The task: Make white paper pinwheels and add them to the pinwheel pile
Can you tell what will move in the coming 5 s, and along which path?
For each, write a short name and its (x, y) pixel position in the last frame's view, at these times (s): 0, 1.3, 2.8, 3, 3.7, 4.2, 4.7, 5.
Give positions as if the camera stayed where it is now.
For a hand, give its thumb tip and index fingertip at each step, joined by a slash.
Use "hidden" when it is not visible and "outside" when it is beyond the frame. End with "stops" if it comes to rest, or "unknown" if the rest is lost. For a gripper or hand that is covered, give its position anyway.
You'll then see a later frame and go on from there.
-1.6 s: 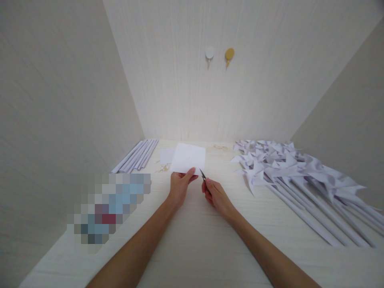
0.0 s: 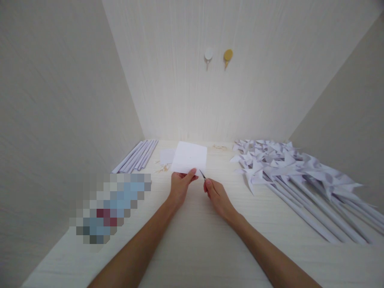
creased white paper square: (190, 158) (190, 162) (195, 161) (196, 161) (195, 161) (197, 162) stops
left hand: (197, 169)/(195, 166) (199, 170)/(197, 173) (202, 173)/(200, 175) (200, 172)/(194, 171) (193, 168)/(189, 166) (194, 169)/(193, 169) (196, 170)/(195, 171) (196, 171)/(196, 172)

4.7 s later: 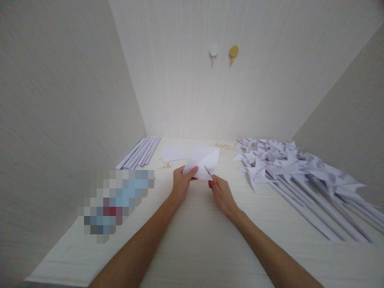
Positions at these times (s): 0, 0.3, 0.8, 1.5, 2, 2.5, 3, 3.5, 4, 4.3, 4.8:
creased white paper square: (201, 161) (202, 161) (202, 162) (202, 162) (202, 162) (193, 154) (191, 152) (185, 153) (180, 154) (185, 155) (189, 156)
left hand: (199, 167)/(198, 168) (199, 168)/(198, 169) (200, 168)/(199, 169) (200, 169)/(199, 170) (200, 169)/(199, 168) (185, 159)/(186, 171) (192, 164)/(191, 163) (196, 165)/(194, 167) (192, 164)/(192, 167) (197, 166)/(196, 169) (199, 167)/(198, 171)

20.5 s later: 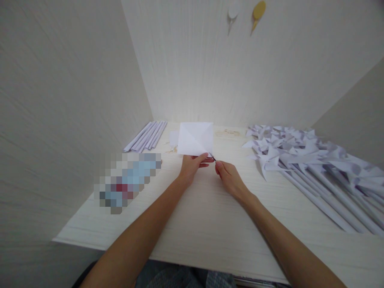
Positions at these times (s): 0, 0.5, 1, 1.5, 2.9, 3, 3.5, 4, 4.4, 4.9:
creased white paper square: (196, 138) (196, 139) (195, 139) (196, 139) (200, 140) (200, 140) (202, 142) (204, 142) stops
left hand: (208, 154)/(209, 154) (208, 154)/(209, 155) (208, 154)/(209, 155) (208, 154)/(209, 155) (210, 157)/(211, 157) (210, 157)/(211, 158) (212, 159)/(212, 159) (214, 161)/(213, 160) stops

